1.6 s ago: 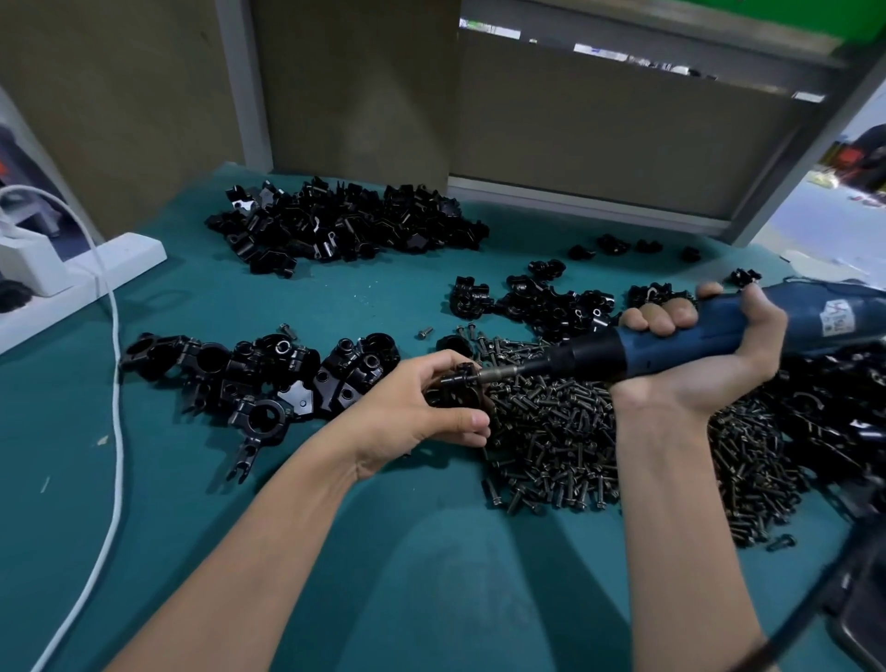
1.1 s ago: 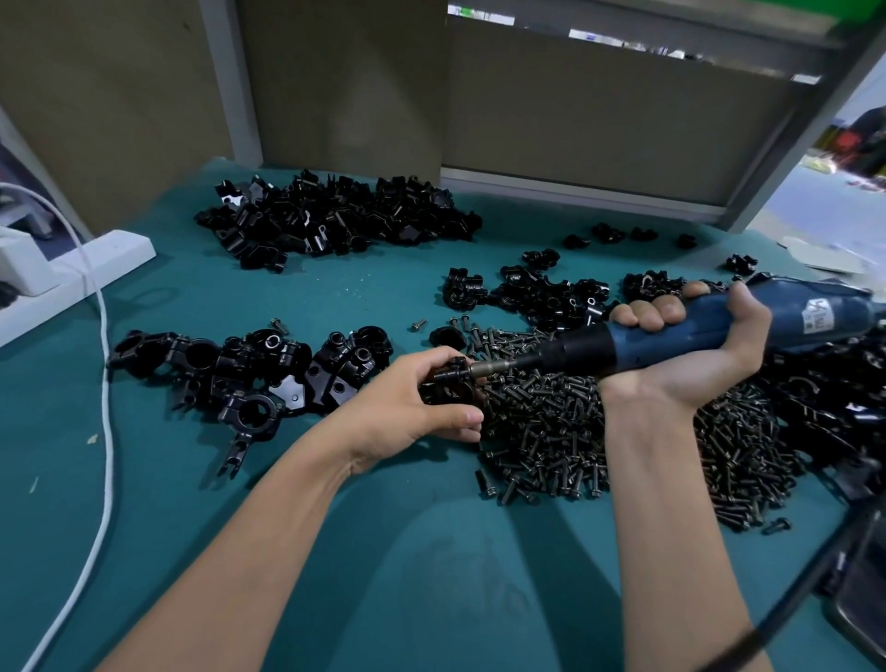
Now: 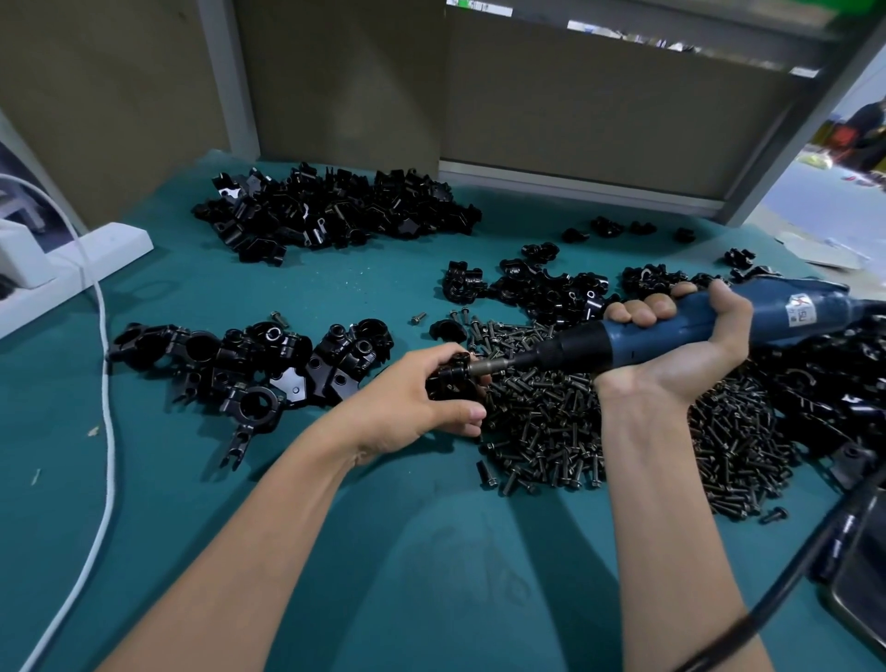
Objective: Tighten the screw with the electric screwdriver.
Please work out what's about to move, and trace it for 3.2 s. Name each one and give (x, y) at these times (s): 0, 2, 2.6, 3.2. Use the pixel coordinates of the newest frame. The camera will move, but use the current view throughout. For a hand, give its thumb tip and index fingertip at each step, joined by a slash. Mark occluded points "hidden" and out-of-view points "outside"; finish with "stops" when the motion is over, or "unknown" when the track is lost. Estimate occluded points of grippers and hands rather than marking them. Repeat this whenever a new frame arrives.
blue electric screwdriver: (681, 327) (708, 333) (705, 335) (690, 337)
right hand: (698, 282)/(676, 295) (750, 293)/(719, 284) (742, 295)/(709, 294) (718, 299)/(687, 300)

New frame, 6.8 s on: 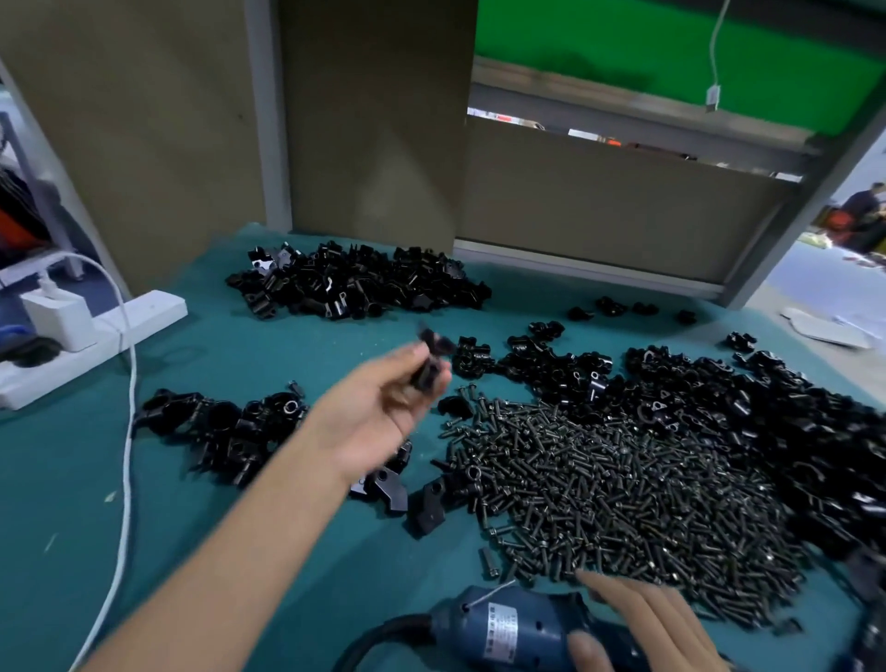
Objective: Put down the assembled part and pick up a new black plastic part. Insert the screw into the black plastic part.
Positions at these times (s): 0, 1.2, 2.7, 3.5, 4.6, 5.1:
blue electric screwdriver: (568, 637) (594, 654) stops
black plastic clamp: (431, 360) (492, 422) (476, 423) stops
small black clamp cap: hidden (546, 361) (483, 411) stops
left hand: (428, 363)/(448, 357) (482, 421)/(492, 401) (466, 418)/(479, 418) stops
right hand: (583, 599)/(567, 571) (548, 363)/(541, 372) (605, 437)/(617, 433) (522, 428)/(538, 404) (532, 392)/(539, 393) (526, 433)/(520, 416)

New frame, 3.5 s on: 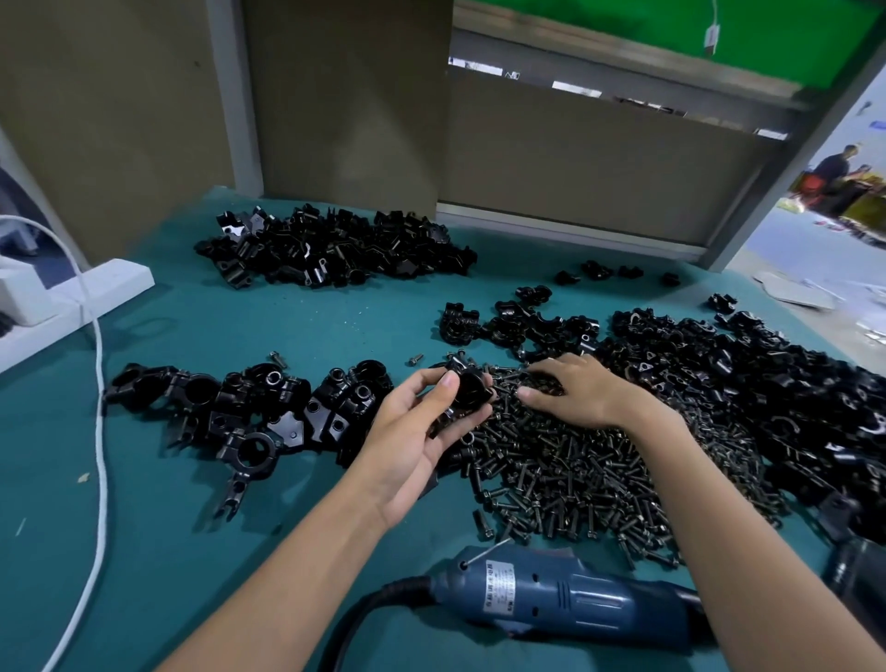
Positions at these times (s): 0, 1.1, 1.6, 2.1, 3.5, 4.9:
dark metal screw: hidden hidden hidden (527, 390) (474, 394) (483, 375)
left hand: (454, 378)/(466, 380) (455, 378)/(465, 380) (453, 380)/(466, 382) (453, 380)/(466, 379) (470, 401)/(470, 388) (447, 377)/(461, 373)
right hand: (513, 391)/(528, 367) (523, 354)/(530, 355) (516, 396)/(510, 380) (532, 384)/(523, 388) (475, 389)/(479, 385) (491, 380)/(502, 375)

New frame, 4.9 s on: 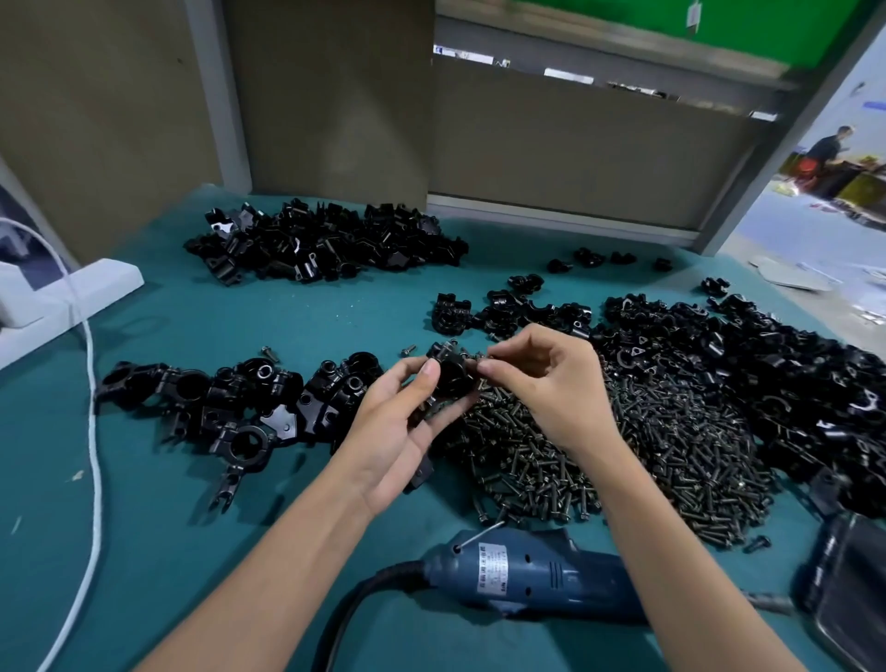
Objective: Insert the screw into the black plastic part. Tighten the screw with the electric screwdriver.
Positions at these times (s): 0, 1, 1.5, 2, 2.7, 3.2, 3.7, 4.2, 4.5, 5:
blue electric screwdriver: (581, 582) (581, 582) (578, 586) (615, 476) (663, 332) (647, 331) (644, 333) (642, 322) (644, 316) (704, 348)
black plastic clamp: (448, 376) (447, 377) (423, 375) (431, 387) (436, 394) (430, 404) (431, 403) (429, 404) (428, 404) (416, 365)
dark metal screw: (472, 362) (461, 364) hidden hidden (442, 377) (434, 389) (434, 391) (431, 391) (430, 391) hidden
left hand: (435, 364)/(450, 361) (432, 362)/(457, 363) (452, 378)/(445, 356) (466, 403)/(454, 366) (469, 420)/(464, 375) (461, 432)/(459, 388) (461, 434)/(460, 391) (462, 431)/(455, 392) (461, 431)/(456, 392) (431, 378)/(438, 355)
right hand: (479, 367)/(490, 361) (480, 371)/(474, 356) (522, 627)/(548, 533) unknown

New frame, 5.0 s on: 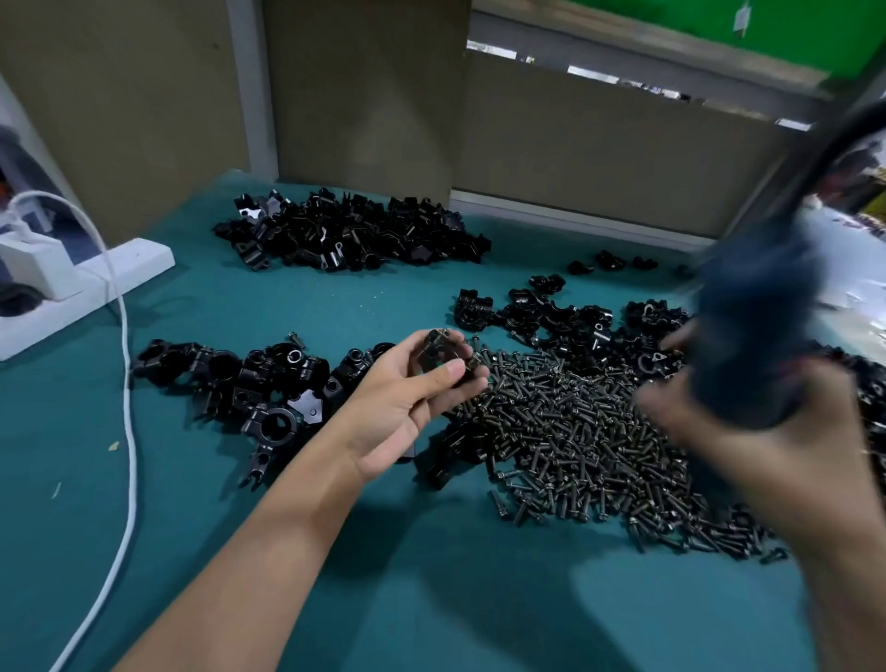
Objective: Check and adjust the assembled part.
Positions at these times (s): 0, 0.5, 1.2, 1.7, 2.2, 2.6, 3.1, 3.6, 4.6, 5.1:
blue electric screwdriver: (748, 353) (568, 572) stops
black plastic clamp: (446, 358) (448, 368) (441, 360) (468, 397) (486, 399) (476, 398) (453, 368) (451, 370) (456, 377) (464, 383)
dark metal screw: hidden hidden hidden hidden hidden hidden hidden hidden (683, 431) (486, 360)
left hand: (461, 370)/(466, 348) (475, 380)/(472, 355) (466, 375)/(466, 353) (502, 423)/(493, 391) (508, 417)/(517, 388) (497, 421)/(499, 393) (472, 381)/(473, 352) (477, 389)/(477, 353) (486, 403)/(486, 364) (490, 408)/(487, 368)
right hand: (653, 403)/(679, 375) (511, 507)/(518, 462) (515, 395)/(499, 385) (475, 370)/(481, 374) (513, 376)/(499, 371) (479, 368)/(488, 373) (485, 481)/(479, 480) (673, 470)/(686, 446) (680, 434)/(683, 427) (497, 358)/(489, 348)

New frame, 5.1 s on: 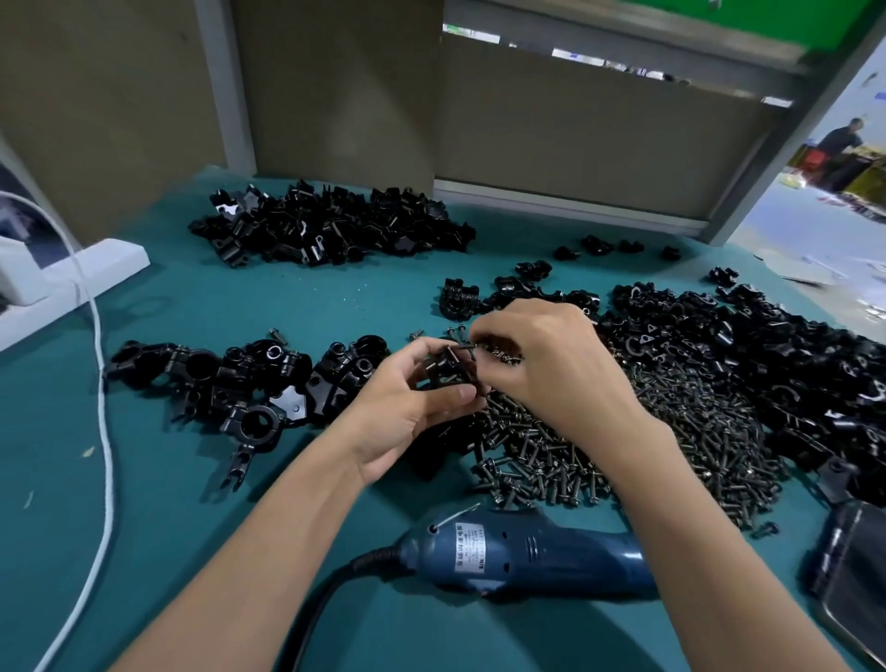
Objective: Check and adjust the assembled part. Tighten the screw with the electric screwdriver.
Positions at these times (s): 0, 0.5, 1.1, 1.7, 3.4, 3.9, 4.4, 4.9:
blue electric screwdriver: (558, 560) (558, 560) (558, 560) (558, 560) (681, 317) (645, 315) (643, 317) (640, 321)
black plastic clamp: (447, 371) (446, 373) (447, 367) (443, 364) (420, 367) (420, 380) stops
dark metal screw: (468, 348) (463, 354) (474, 334) (467, 368) (420, 354) (421, 366) stops
left hand: (474, 396)/(470, 356) (477, 398)/(476, 358) (473, 388)/(478, 352) (467, 386)/(472, 347) (452, 390)/(445, 358) (453, 410)/(448, 369) (452, 418)/(447, 378) (452, 416)/(447, 380)
right hand: (479, 345)/(471, 335) (475, 358)/(467, 346) (487, 339)/(477, 319) (483, 363)/(469, 349) (699, 276)/(704, 291) (649, 274)/(648, 287) (649, 274)/(651, 292) (647, 278)/(649, 296)

